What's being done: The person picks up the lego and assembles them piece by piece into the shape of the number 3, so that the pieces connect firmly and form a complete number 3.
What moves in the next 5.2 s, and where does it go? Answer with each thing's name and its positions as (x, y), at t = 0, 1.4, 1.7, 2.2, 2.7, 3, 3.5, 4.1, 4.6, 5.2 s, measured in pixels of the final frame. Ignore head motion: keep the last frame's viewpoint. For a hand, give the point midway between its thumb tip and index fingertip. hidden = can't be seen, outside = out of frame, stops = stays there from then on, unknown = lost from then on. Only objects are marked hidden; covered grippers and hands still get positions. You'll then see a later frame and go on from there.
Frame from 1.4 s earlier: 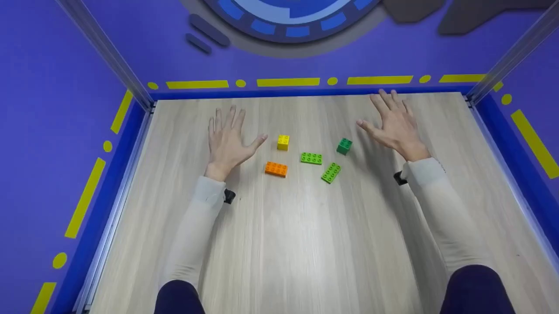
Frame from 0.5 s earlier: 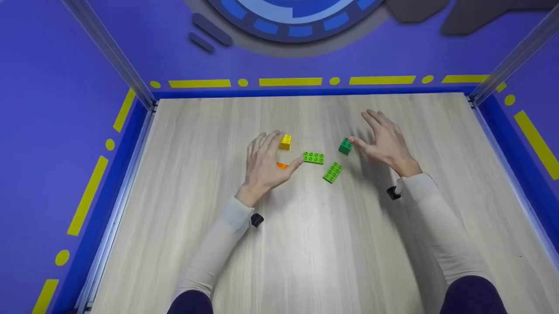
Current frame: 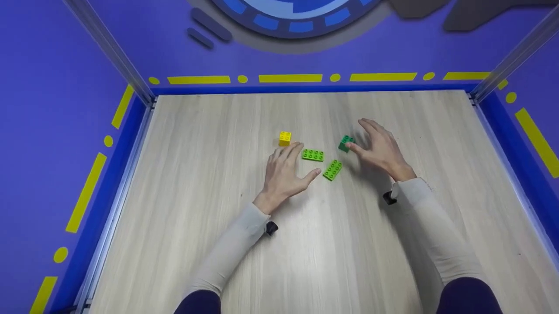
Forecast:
lime green flat lego plate: (333, 170) (333, 170) (333, 170) (332, 169) (329, 173) (326, 178) (322, 188) stops
dark green square lego brick: (346, 143) (347, 142) (347, 142) (347, 142) (348, 142) (348, 143) (348, 143) (351, 144) (346, 151) (343, 154)
left hand: (314, 160) (333, 178) (335, 178) (332, 176) (327, 178) (324, 182) (319, 192) stops
right hand: (355, 137) (351, 144) (349, 146) (348, 146) (350, 146) (350, 146) (352, 145) (354, 147) (349, 153) (346, 158)

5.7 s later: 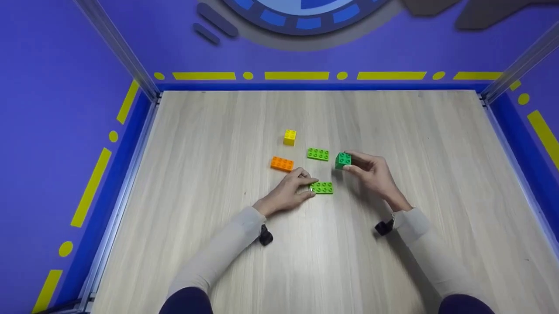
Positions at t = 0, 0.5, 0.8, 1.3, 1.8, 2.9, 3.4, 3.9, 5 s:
dark green square lego brick: (343, 160) (340, 166) (338, 168) (334, 173) (332, 176) (329, 181) stops
right hand: (347, 164) (343, 170) (342, 172) (338, 176) (336, 179) (332, 184) stops

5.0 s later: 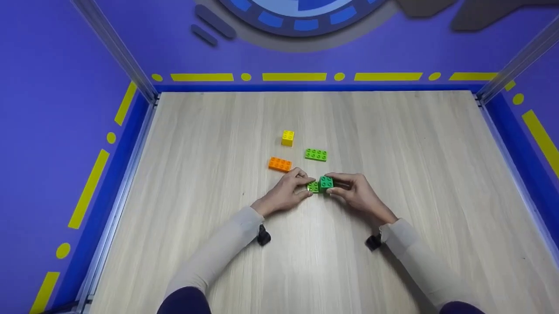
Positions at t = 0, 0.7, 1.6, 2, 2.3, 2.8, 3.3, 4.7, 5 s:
left hand: (317, 189) (317, 190) (317, 189) (317, 190) (317, 190) (316, 188) (306, 174) (291, 169) (291, 169)

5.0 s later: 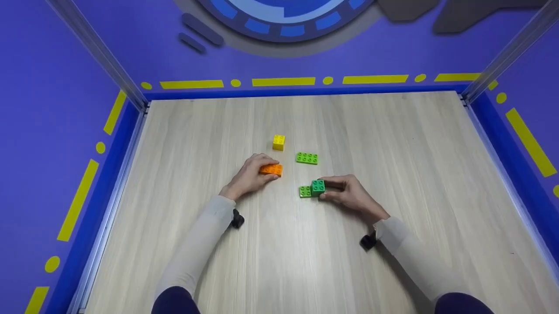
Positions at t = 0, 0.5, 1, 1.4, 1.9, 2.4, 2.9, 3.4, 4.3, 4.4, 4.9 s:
orange rectangular lego brick: (273, 169) (272, 169) (274, 170) (279, 173) (284, 175) (288, 176) (294, 178) (302, 179) (308, 180) stops
left hand: (282, 173) (283, 174) (285, 175) (290, 177) (294, 179) (299, 180) (305, 182) (312, 184) (319, 185) stops

